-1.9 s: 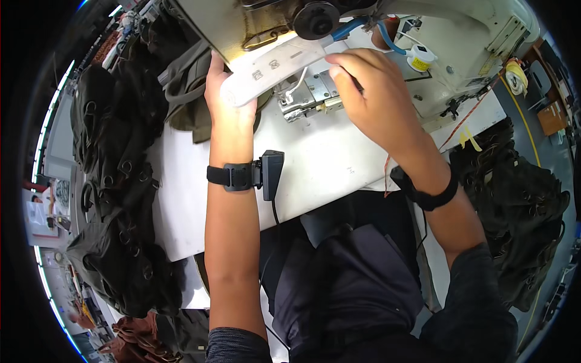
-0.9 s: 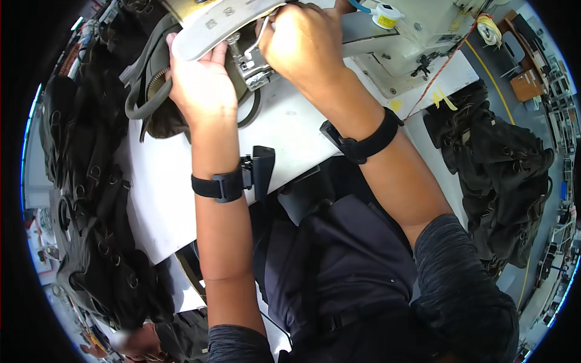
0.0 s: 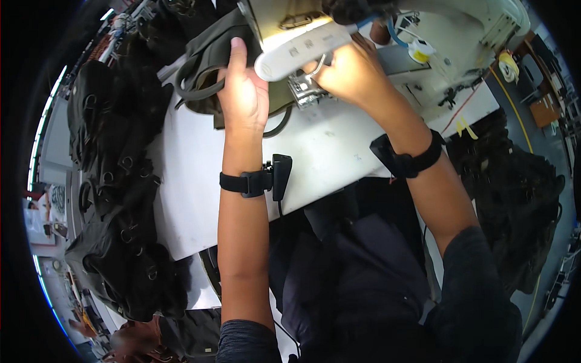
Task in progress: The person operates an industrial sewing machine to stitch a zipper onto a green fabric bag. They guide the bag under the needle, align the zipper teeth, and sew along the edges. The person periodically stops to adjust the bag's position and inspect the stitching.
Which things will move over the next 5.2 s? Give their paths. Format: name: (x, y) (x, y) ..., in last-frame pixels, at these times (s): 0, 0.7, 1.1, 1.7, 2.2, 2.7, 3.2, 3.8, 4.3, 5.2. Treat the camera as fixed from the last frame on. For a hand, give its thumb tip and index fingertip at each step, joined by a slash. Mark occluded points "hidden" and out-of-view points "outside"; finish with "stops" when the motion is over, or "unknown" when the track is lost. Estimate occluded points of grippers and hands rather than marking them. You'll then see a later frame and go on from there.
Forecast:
green fabric bag with zipper and handles: (216, 71) (217, 103) (218, 106) (229, 108) (223, 101) (222, 102) (225, 98) (223, 105) (226, 104) (238, 113)
left hand: (236, 42)/(249, 30) (229, 76)/(247, 65) (232, 96)/(248, 79) (251, 76)/(278, 56) (259, 72)/(271, 65) (250, 73)/(274, 57) (265, 85)/(278, 94) (279, 100)/(285, 125) (283, 105)/(292, 126) (313, 134)/(317, 140)
right hand: (299, 63)/(310, 47) (300, 68)/(307, 65) (303, 81)/(308, 74) (309, 66)/(314, 69) (296, 56)/(311, 66) (300, 58)/(311, 59) (303, 56)/(319, 55) (309, 62)/(326, 61) (312, 66)/(331, 58) (310, 70)/(330, 60)

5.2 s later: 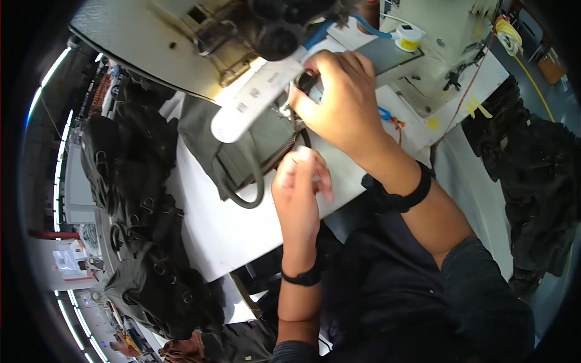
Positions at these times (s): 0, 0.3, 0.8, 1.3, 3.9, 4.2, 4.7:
green fabric bag with zipper and handles: (231, 150) (214, 147) (210, 137) (241, 129) (219, 137) (212, 138) (207, 136)
left hand: (307, 155)/(314, 159) (276, 129)/(273, 139) (281, 131)/(278, 140) (242, 139)/(227, 132) (272, 146)/(285, 128) (277, 147)/(286, 127) (281, 140)/(280, 125)

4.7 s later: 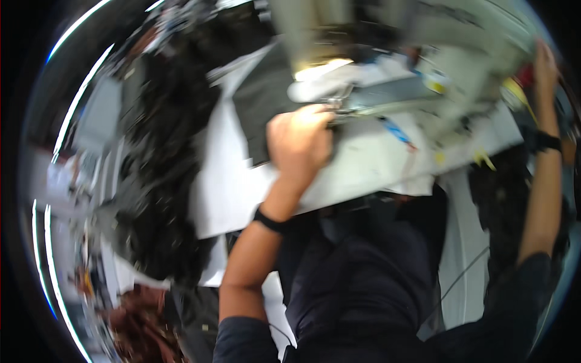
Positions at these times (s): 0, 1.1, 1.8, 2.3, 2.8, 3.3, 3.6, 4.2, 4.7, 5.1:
green fabric bag with zipper and handles: (268, 102) (277, 98) (274, 97) (275, 105) (278, 113) (279, 119) (278, 117) (284, 114) (285, 111) (275, 113)
left hand: (324, 128)/(330, 116) (329, 123)/(331, 115) (313, 127)/(321, 115) (332, 121)/(334, 112) (337, 116)/(337, 107) (335, 113)/(334, 110) (336, 119)/(338, 107) (318, 127)/(329, 113) (322, 128)/(327, 119) (323, 125)/(326, 117)

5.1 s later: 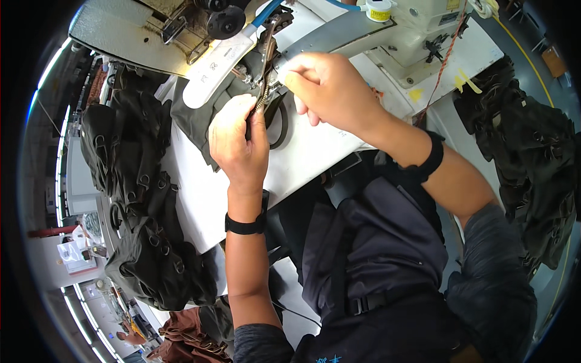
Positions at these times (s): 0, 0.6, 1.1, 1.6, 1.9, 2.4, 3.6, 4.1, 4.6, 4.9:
green fabric bag with zipper and handles: (202, 120) (200, 115) (192, 114) (228, 106) (227, 97) (261, 108) (259, 123) (230, 85) (203, 115) (197, 104)
left hand: (258, 107)/(254, 99) (254, 115)/(258, 101) (262, 116)/(260, 107) (270, 125)/(264, 116) (250, 109)/(249, 99) (256, 82)/(265, 62) (269, 70)/(260, 62) (256, 121)/(238, 101) (248, 121)/(255, 102) (257, 119)/(255, 112)
right hand: (287, 78)/(287, 90) (272, 86)/(271, 102) (271, 90)/(271, 103) (279, 101)/(276, 91) (283, 75)/(276, 76) (281, 71)/(268, 74) (271, 81)/(262, 83) (292, 86)/(292, 103) (270, 88)/(274, 118) (280, 93)/(276, 105)

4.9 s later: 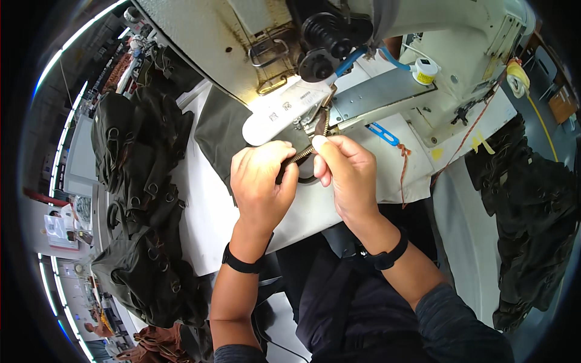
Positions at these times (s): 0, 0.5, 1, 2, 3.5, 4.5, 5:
left hand: (290, 160)/(291, 154) (292, 160)/(290, 157) (286, 163)/(276, 142) (289, 157)/(295, 140) (294, 155)/(298, 145) (291, 148)/(295, 140) (290, 146)/(293, 140)
right hand: (319, 140)/(312, 151) (318, 139)/(312, 154) (314, 142)/(311, 158) (307, 144)/(308, 155) (312, 139)/(311, 154) (319, 118)/(322, 135) (312, 113)/(315, 125)

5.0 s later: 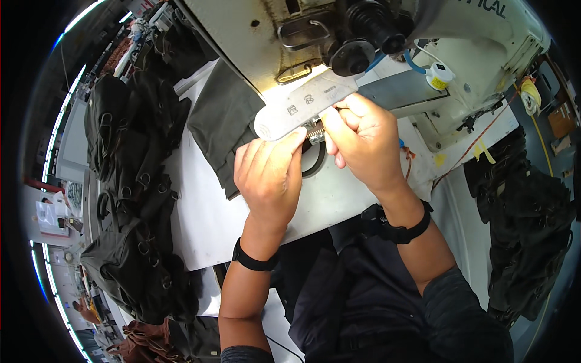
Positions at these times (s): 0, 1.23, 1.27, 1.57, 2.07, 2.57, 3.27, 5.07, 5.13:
green fabric bag with zipper and handles: (229, 123) (231, 119) (230, 120) (268, 155) (289, 220) (287, 216) (283, 218) (285, 220) (289, 218)
left hand: (294, 141)/(299, 135) (284, 131)/(291, 120) (281, 131)/(289, 117) (272, 111)/(278, 101) (280, 148)/(277, 112) (293, 128)/(289, 125) (294, 138)/(292, 137) (293, 123)/(298, 105) (291, 126)/(293, 116)
right hand: (322, 109)/(324, 121) (330, 108)/(328, 118) (334, 111)/(332, 119) (334, 103)/(328, 114) (320, 110)/(319, 113) (373, 139)/(363, 131) (312, 148)/(320, 166) (325, 199)/(326, 202) (327, 198)/(327, 203)

